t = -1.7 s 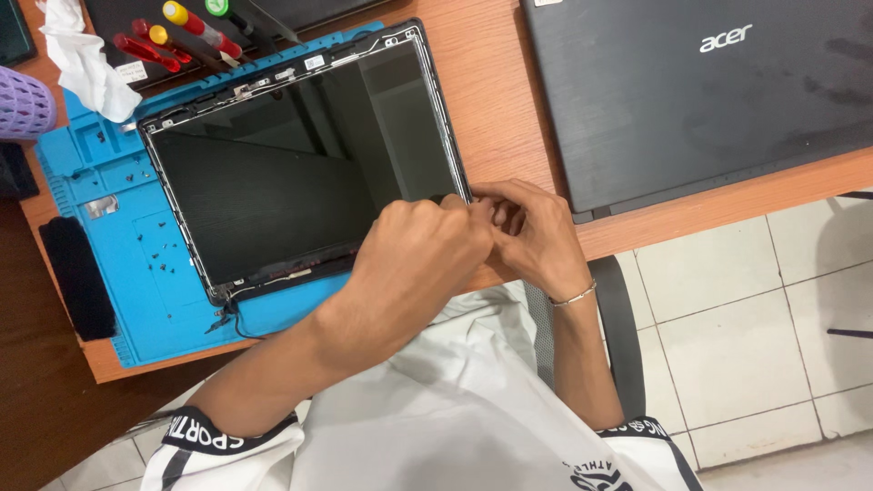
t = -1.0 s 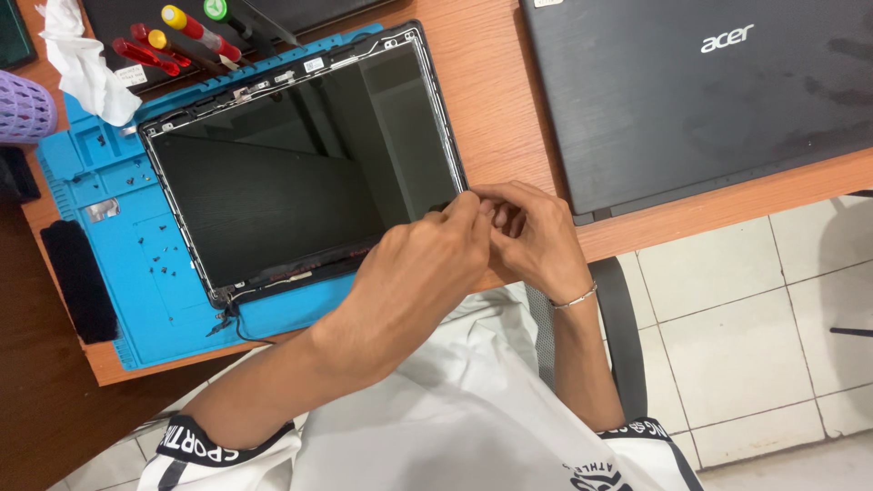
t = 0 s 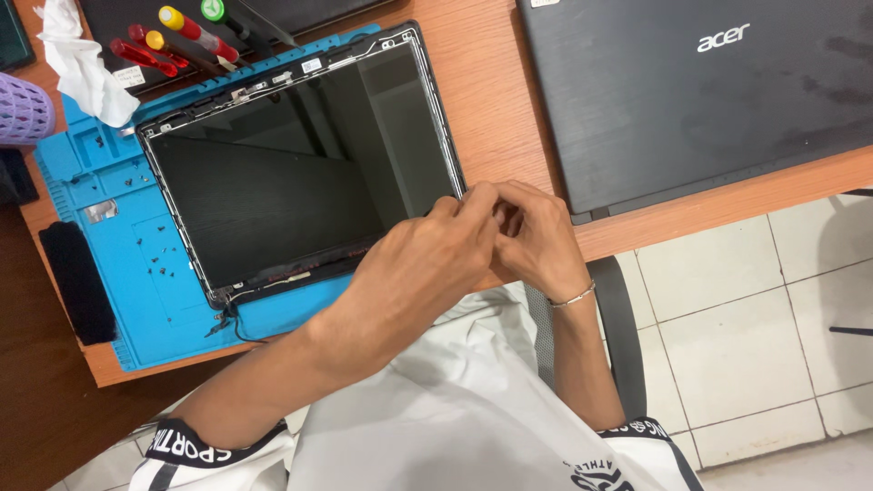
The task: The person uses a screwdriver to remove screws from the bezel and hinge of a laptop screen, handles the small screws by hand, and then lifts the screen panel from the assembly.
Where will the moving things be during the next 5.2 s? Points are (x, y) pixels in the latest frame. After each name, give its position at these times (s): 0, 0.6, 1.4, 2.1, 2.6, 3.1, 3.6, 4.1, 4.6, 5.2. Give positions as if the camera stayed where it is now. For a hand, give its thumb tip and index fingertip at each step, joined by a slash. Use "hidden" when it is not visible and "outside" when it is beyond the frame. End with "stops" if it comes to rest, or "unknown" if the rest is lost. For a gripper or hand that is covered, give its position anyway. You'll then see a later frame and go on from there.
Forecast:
lime green precision screwdriver: hidden hidden hidden hidden hidden hidden (337, 248) (166, 325) (119, 347) (135, 323)
left hand: (443, 244)/(443, 240) (432, 253)/(444, 221) (420, 254)/(430, 235) (418, 257)/(430, 237) (430, 246)/(430, 234) (429, 244)/(426, 240) (337, 261)/(322, 254) (163, 332)/(159, 321) (114, 356)/(119, 344) (133, 333)/(131, 321)
right hand: (488, 228)/(481, 200) (485, 228)/(476, 194) (475, 228)/(474, 194) (475, 226)/(476, 192) (474, 229)/(474, 193) (475, 230)/(473, 192) (441, 225)/(435, 197) (235, 292)/(232, 272) (194, 287)/(194, 274) (195, 274)/(176, 255)

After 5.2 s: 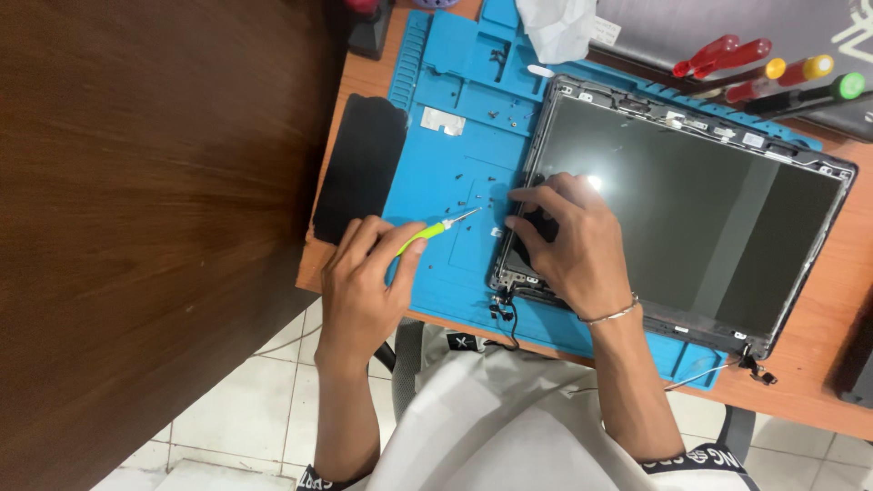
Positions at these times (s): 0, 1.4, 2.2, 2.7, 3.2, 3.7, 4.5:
lime green precision screwdriver: (426, 233) (501, 270) (777, 345) (816, 367) (815, 362) (789, 357) (424, 283)
left hand: (420, 241)/(420, 227) (487, 273)/(484, 265) (771, 353)/(752, 346) (804, 368)/(785, 367) (778, 375)/(818, 367) (780, 363)/(781, 353) (412, 293)/(416, 277)
right hand: (512, 224)/(514, 197) (561, 257)/(565, 244) (810, 344)/(818, 324) (764, 353)/(780, 331) (759, 351)/(777, 328) (790, 355)/(806, 332) (539, 266)/(542, 237)

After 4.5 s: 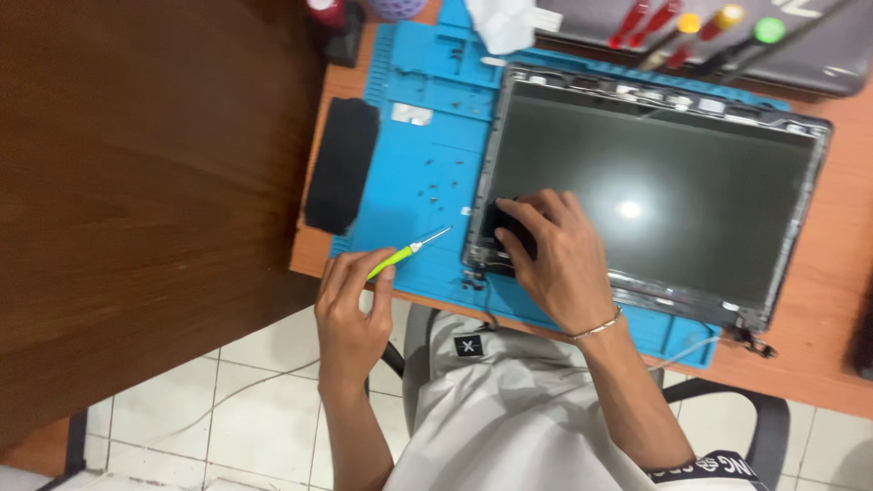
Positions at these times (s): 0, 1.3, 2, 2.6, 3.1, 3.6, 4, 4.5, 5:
lime green precision screwdriver: (398, 256) (372, 239) (374, 238) (387, 236) (456, 249) (620, 276) (734, 303) (751, 307) (768, 312)
left hand: (388, 267)/(390, 251) (363, 252)/(362, 235) (367, 250)/(367, 234) (381, 246)/(379, 232) (438, 256)/(442, 240) (608, 284)/(609, 273) (723, 312)/(733, 318) (748, 323)/(767, 323) (760, 325)/(750, 314)
right hand: (503, 233)/(503, 206) (458, 227)/(448, 207) (454, 229)/(440, 202) (465, 223)/(454, 199) (519, 232)/(514, 222) (714, 279)/(731, 251) (766, 315)/(779, 291) (758, 317)/(770, 288) (773, 314)/(786, 285)

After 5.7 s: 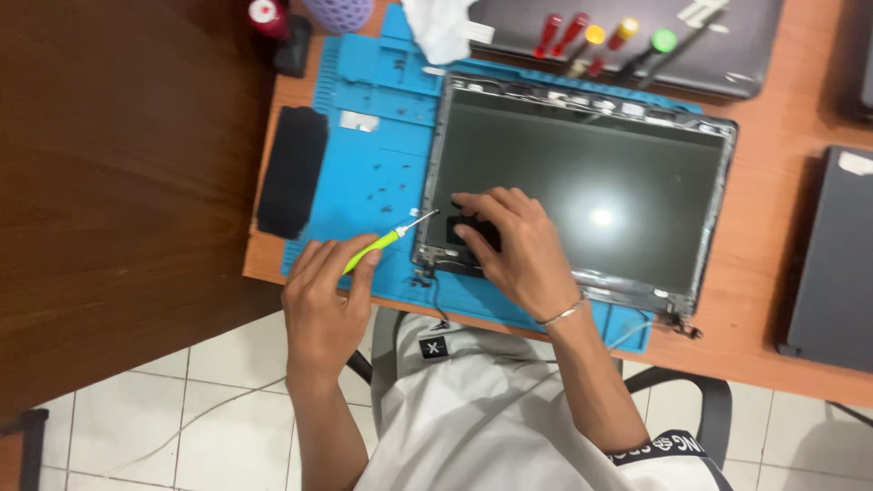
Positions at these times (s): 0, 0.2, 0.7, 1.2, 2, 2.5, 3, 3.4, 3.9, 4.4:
lime green precision screwdriver: (382, 243) (356, 246) (337, 232) (319, 221) (315, 213) (322, 146) (327, 140) (366, 173) (437, 201) (590, 226)
left hand: (375, 250)/(370, 238) (350, 255)/(347, 243) (328, 240)/(327, 231) (314, 231)/(311, 220) (307, 224)/(305, 218) (321, 160)/(316, 143) (322, 153)/(323, 137) (354, 178)/(357, 171) (424, 205)/(426, 195) (572, 232)/(586, 218)
right hand: (461, 230)/(460, 202) (418, 222)/(412, 207) (404, 207)/(404, 199) (431, 184)/(412, 167) (428, 176)/(409, 157) (407, 154)/(390, 115) (408, 148)/(404, 119) (431, 165)/(432, 143) (498, 195)/(501, 183) (610, 235)/(612, 223)

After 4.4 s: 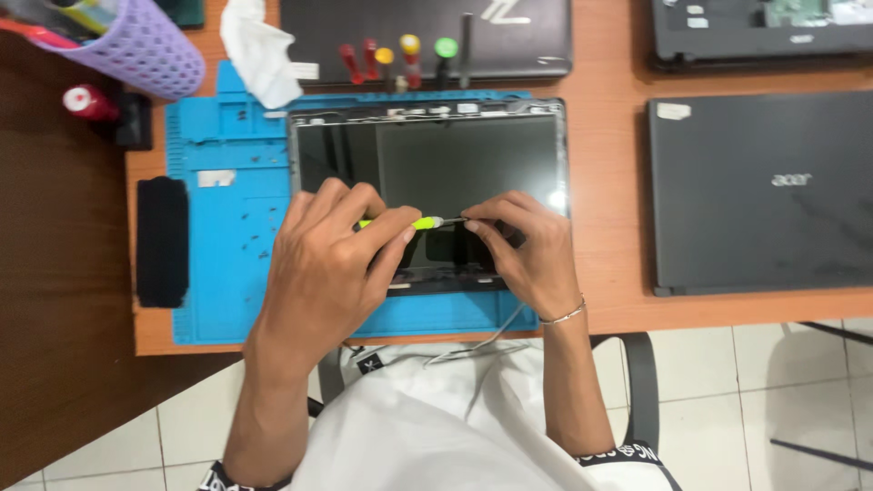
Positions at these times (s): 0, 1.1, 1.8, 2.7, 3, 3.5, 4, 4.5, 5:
left hand: (405, 234)/(412, 218) (544, 267)/(550, 267) (544, 270)/(552, 270) (561, 276)/(582, 256) (553, 275)/(571, 260) (563, 271)/(578, 257) (550, 265)/(546, 258) (548, 266)/(556, 253) (553, 270)/(569, 254)
right hand: (472, 221)/(470, 210) (567, 259)/(572, 235) (566, 262)/(572, 232) (570, 269)/(572, 232) (569, 269)/(574, 231) (575, 269)/(573, 234) (569, 272)/(573, 233) (575, 270)/(576, 236) (569, 270)/(574, 242)

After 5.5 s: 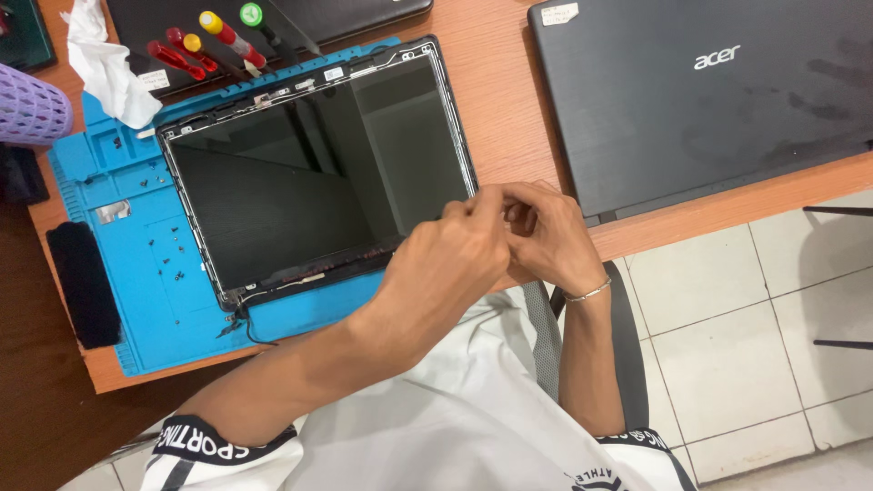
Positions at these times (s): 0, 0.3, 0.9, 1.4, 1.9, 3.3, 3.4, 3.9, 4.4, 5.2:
lime green precision screwdriver: hidden hidden (219, 269) (208, 284) (179, 308) (125, 340) (124, 340) (144, 340) (174, 320) (223, 290)
laptop screen assembly with hinges: (329, 176) (329, 176) (333, 199) (347, 202) (387, 181) (369, 192) stops
tiny black screw: hidden hidden hidden hidden hidden (184, 271) (198, 270) (223, 269) (262, 255) (318, 233)
left hand: (443, 249)/(454, 233) (423, 256)/(452, 227) (216, 294)/(221, 275) (194, 304)/(211, 279) (174, 323)/(199, 310) (117, 349)/(120, 342) (111, 354)/(117, 346) (128, 350)/(130, 349) (157, 330)/(160, 326) (207, 295)/(201, 291)
right hand: (497, 232)/(491, 197) (492, 233)/(489, 193) (467, 186)/(478, 149) (481, 191)/(495, 149) (465, 189)/(473, 142) (189, 269)/(185, 263) (205, 270)/(203, 264) (227, 275)/(232, 257) (265, 261)/(270, 243) (321, 237)/(329, 219)

